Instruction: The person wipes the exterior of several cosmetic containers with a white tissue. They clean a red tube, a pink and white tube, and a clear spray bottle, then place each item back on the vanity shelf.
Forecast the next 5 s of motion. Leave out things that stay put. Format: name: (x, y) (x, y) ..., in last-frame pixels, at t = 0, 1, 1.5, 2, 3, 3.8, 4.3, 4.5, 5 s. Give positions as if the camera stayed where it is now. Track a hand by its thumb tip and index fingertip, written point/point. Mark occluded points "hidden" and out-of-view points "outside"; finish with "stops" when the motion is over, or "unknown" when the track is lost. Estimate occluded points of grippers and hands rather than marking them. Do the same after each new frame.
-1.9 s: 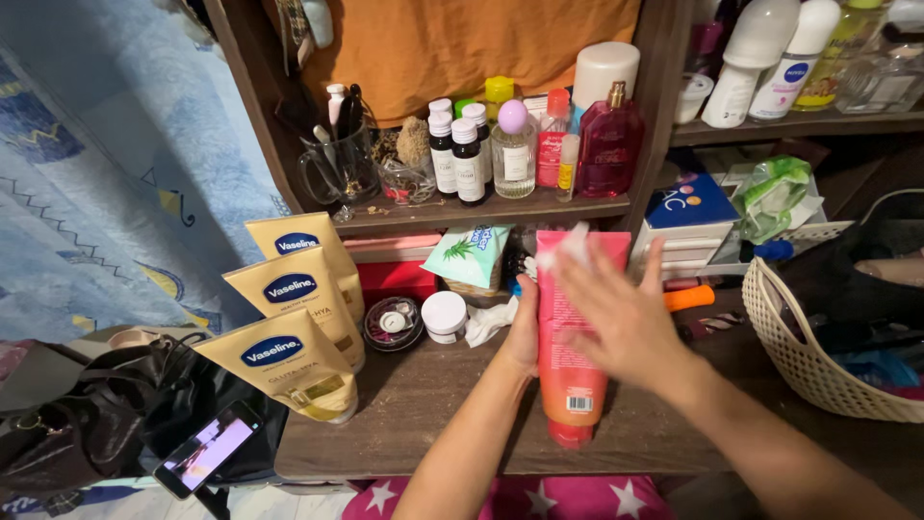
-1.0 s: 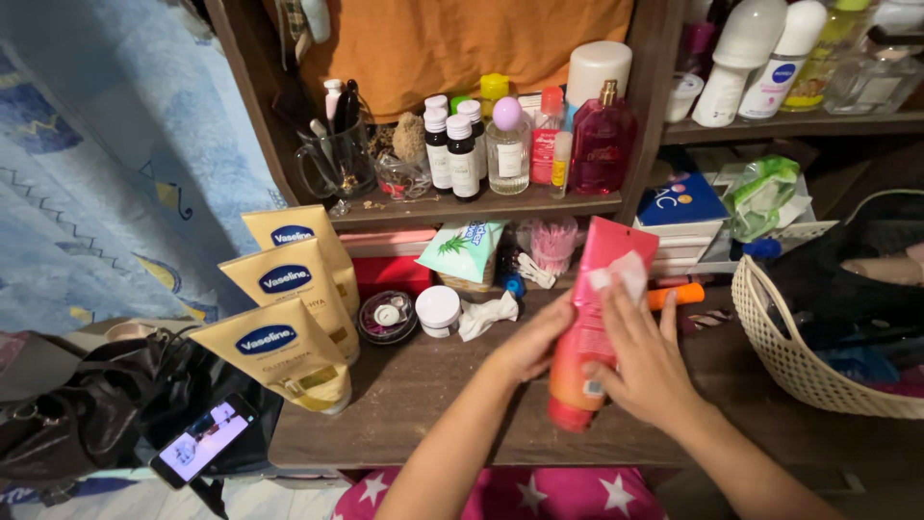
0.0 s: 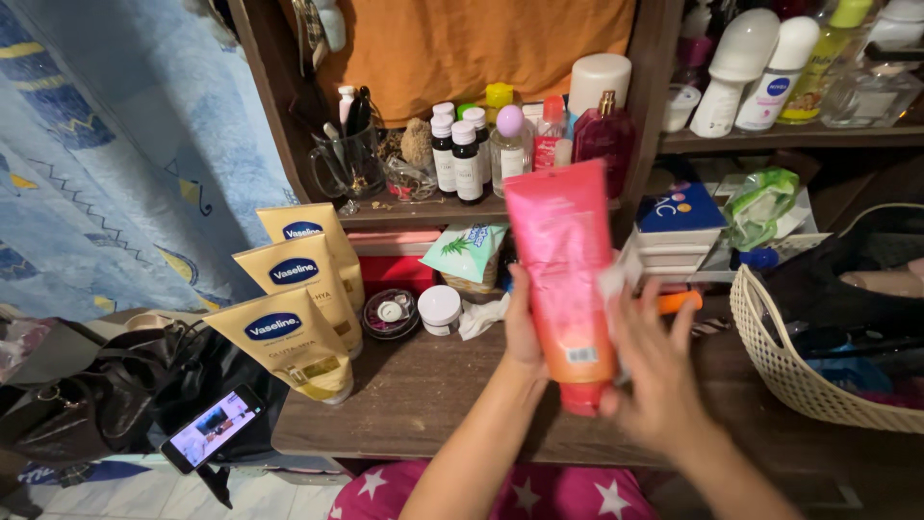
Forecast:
pink and orange lotion tube with flip cap: (569, 286) (570, 283) (607, 310) (602, 330) (618, 326) (617, 311) (589, 299) (586, 304) (596, 300)
white wet wipe: (622, 274) (573, 326) (570, 273) (634, 257) (627, 264) (619, 295) (572, 332) (573, 343) (562, 356)
left hand: (511, 269)/(584, 251) (519, 257)/(598, 261) (521, 287)/(607, 278) (569, 317)/(610, 292) (594, 291)/(615, 283) (600, 304)/(609, 273) (565, 289)/(584, 261) (539, 271)/(607, 265) (545, 257)/(628, 259)
right hand: (601, 400)/(618, 296) (595, 442)/(580, 341) (571, 421)/(575, 298) (635, 384)/(630, 275) (627, 406)/(630, 288) (617, 408)/(633, 301) (594, 436)/(584, 350) (612, 461)/(595, 362) (611, 487)/(579, 378)

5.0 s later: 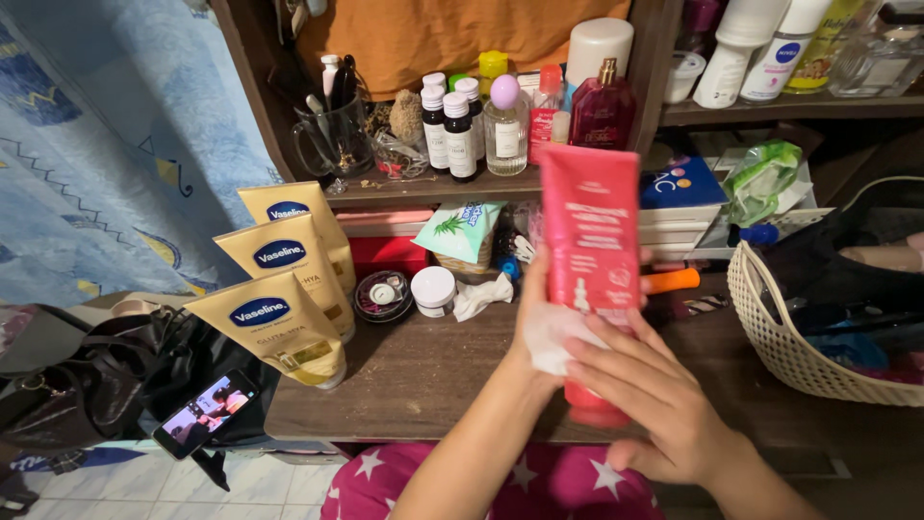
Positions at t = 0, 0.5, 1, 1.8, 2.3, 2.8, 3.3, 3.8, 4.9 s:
pink and orange lotion tube with flip cap: (593, 280) (574, 245) (556, 226) (538, 235) (544, 235) (542, 230) (535, 221) (531, 204) (546, 193)
white wet wipe: (559, 338) (642, 365) (644, 357) (647, 327) (620, 305) (603, 309) (620, 376) (667, 399) (618, 296)
left hand: (541, 237)/(628, 238) (528, 240)/(578, 226) (579, 256)/(588, 222) (559, 248)/(554, 228) (566, 248)/(555, 226) (566, 248)/(562, 228) (556, 231)/(535, 204) (553, 234)/(587, 215) (594, 230)/(580, 210)
right hand: (609, 471)/(576, 360) (603, 368)/(655, 290) (626, 369)/(652, 307) (593, 359)/(642, 301) (631, 329)/(630, 314) (610, 346)/(608, 333) (645, 310)/(625, 282) (663, 300)/(608, 306) (614, 332)/(600, 311)

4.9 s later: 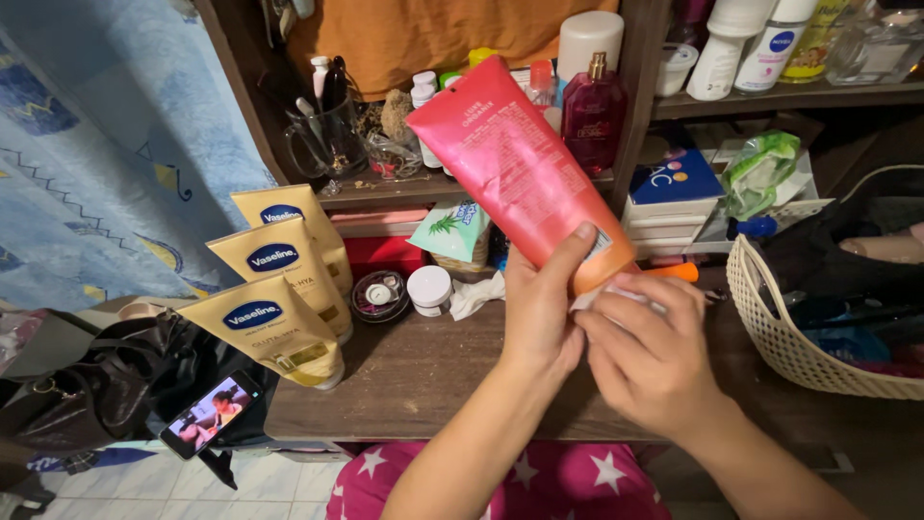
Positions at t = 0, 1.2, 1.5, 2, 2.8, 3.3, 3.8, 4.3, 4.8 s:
pink and orange lotion tube with flip cap: (534, 194) (537, 238) (562, 253) (551, 252) (527, 232) (563, 162) (535, 178) (561, 213) (599, 263)
white wet wipe: (606, 296) (648, 302) (707, 328) (622, 307) (670, 300) (637, 374) (649, 362) (669, 376) (691, 387)
left hand: (582, 231)/(569, 211) (545, 231)/(565, 224) (543, 237)/(586, 234) (545, 239)/(575, 233) (564, 233)/(554, 211) (588, 229)/(590, 198) (552, 227)/(564, 196) (541, 224)/(602, 216) (559, 253)/(650, 266)
right hand: (603, 332)/(588, 312) (657, 313)/(647, 316) (724, 310)/(741, 295) (626, 310)/(629, 296) (639, 307)/(665, 240) (690, 276)/(631, 278) (657, 305)/(636, 275) (720, 326)/(666, 280) (766, 320)/(698, 286)

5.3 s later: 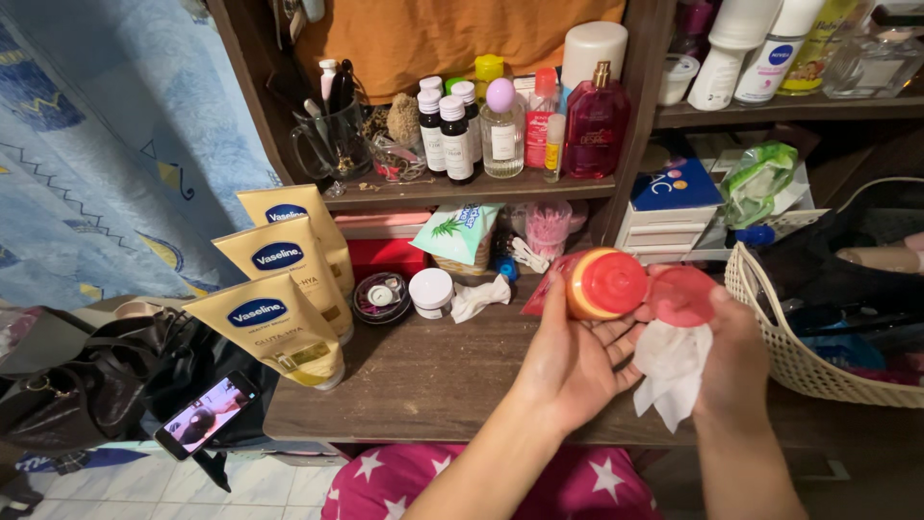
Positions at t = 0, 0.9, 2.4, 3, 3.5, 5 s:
pink and orange lotion tube with flip cap: (589, 283) (567, 295) (593, 303) (594, 303) (588, 306) (599, 310)
white wet wipe: (671, 368) (648, 338) (662, 286) (658, 312) (650, 324) (666, 389)
left hand: (554, 274)/(639, 294) (594, 333)/(579, 255) (643, 321)/(588, 263) (641, 317)/(584, 265) (636, 314)/(581, 266) (651, 327)/(581, 271)
right hand: (716, 291)/(663, 276) (689, 252)/(622, 263) (650, 337)/(640, 296) (638, 336)/(647, 304) (633, 343)/(621, 311) (657, 357)/(658, 331)

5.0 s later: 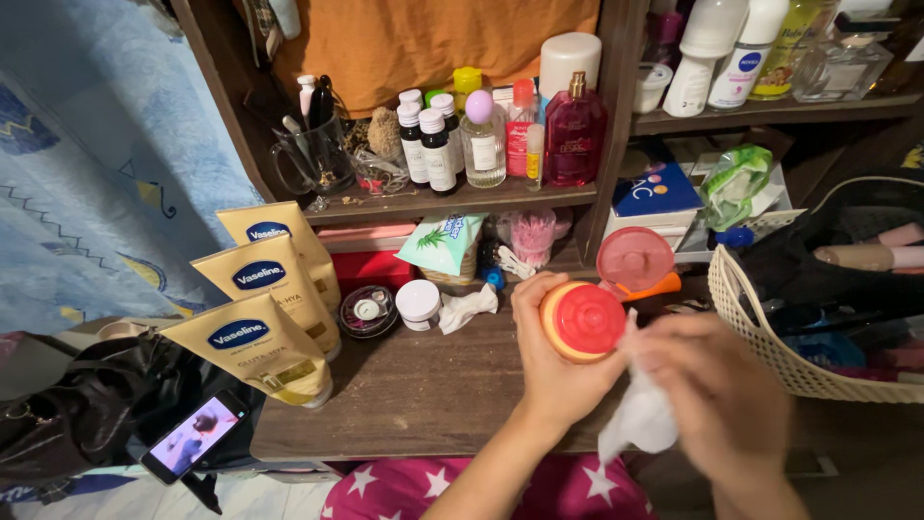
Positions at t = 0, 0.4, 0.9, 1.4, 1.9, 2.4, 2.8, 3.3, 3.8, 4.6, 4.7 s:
pink and orange lotion tube with flip cap: (577, 318) (532, 314) (393, 301) (405, 308) (502, 309) (517, 323) (524, 320) (550, 332) (550, 331) (547, 345) (553, 351)
white wet wipe: (640, 397) (650, 338) (614, 369) stops
crumpled white tissue: (466, 308) (466, 308) (469, 304) (475, 297) (553, 293) (559, 322) (562, 338) (586, 344) (599, 321) (579, 328) (574, 337)
left hand: (629, 332)/(558, 280) (582, 327)/(513, 271) (442, 295)/(373, 268) (455, 304)/(391, 274) (543, 318)/(476, 274) (571, 326)/(501, 278) (580, 324)/(515, 275) (608, 334)/(546, 282) (598, 349)/(532, 286) (604, 360)/(542, 304) (605, 365)/(548, 306)
right hand: (635, 363)/(635, 337) (655, 306)/(659, 292) (510, 313)/(498, 303) (498, 281)/(492, 268) (588, 290)/(613, 255) (579, 319)/(579, 302) (572, 328)/(571, 308) (588, 311)/(587, 294) (616, 323)/(616, 309) (611, 368)/(586, 344) (613, 363)/(587, 348)

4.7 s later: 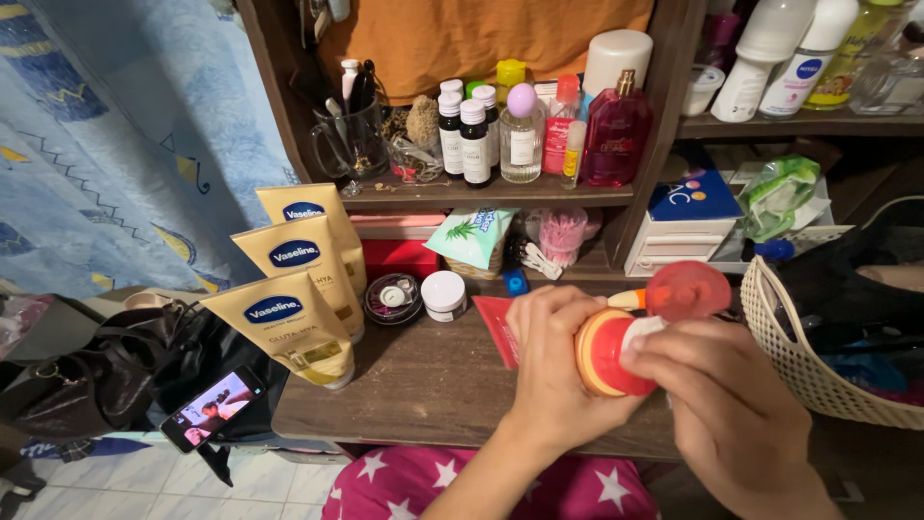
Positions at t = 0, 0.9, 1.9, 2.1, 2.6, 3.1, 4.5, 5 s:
pink and orange lotion tube with flip cap: (598, 350) (607, 345) (606, 346) (614, 351) (586, 322) (602, 323) (609, 323) (614, 323)
crumpled white tissue: (641, 335) (644, 329) (782, 320) (725, 308) (648, 254) (629, 248) (642, 245) (639, 242)
left hand: (649, 368)/(599, 303) (653, 373)/(613, 298) (644, 372)/(598, 299) (658, 376)/(606, 304) (627, 366)/(564, 241) (634, 358)/(588, 226) (642, 358)/(601, 225) (641, 360)/(609, 228)
right hand: (663, 367)/(640, 348) (668, 348)/(656, 342) (792, 325)/(827, 311) (733, 299)/(756, 277) (643, 234)/(644, 209) (639, 253)/(629, 229) (673, 262)/(672, 272) (649, 247)/(660, 237)

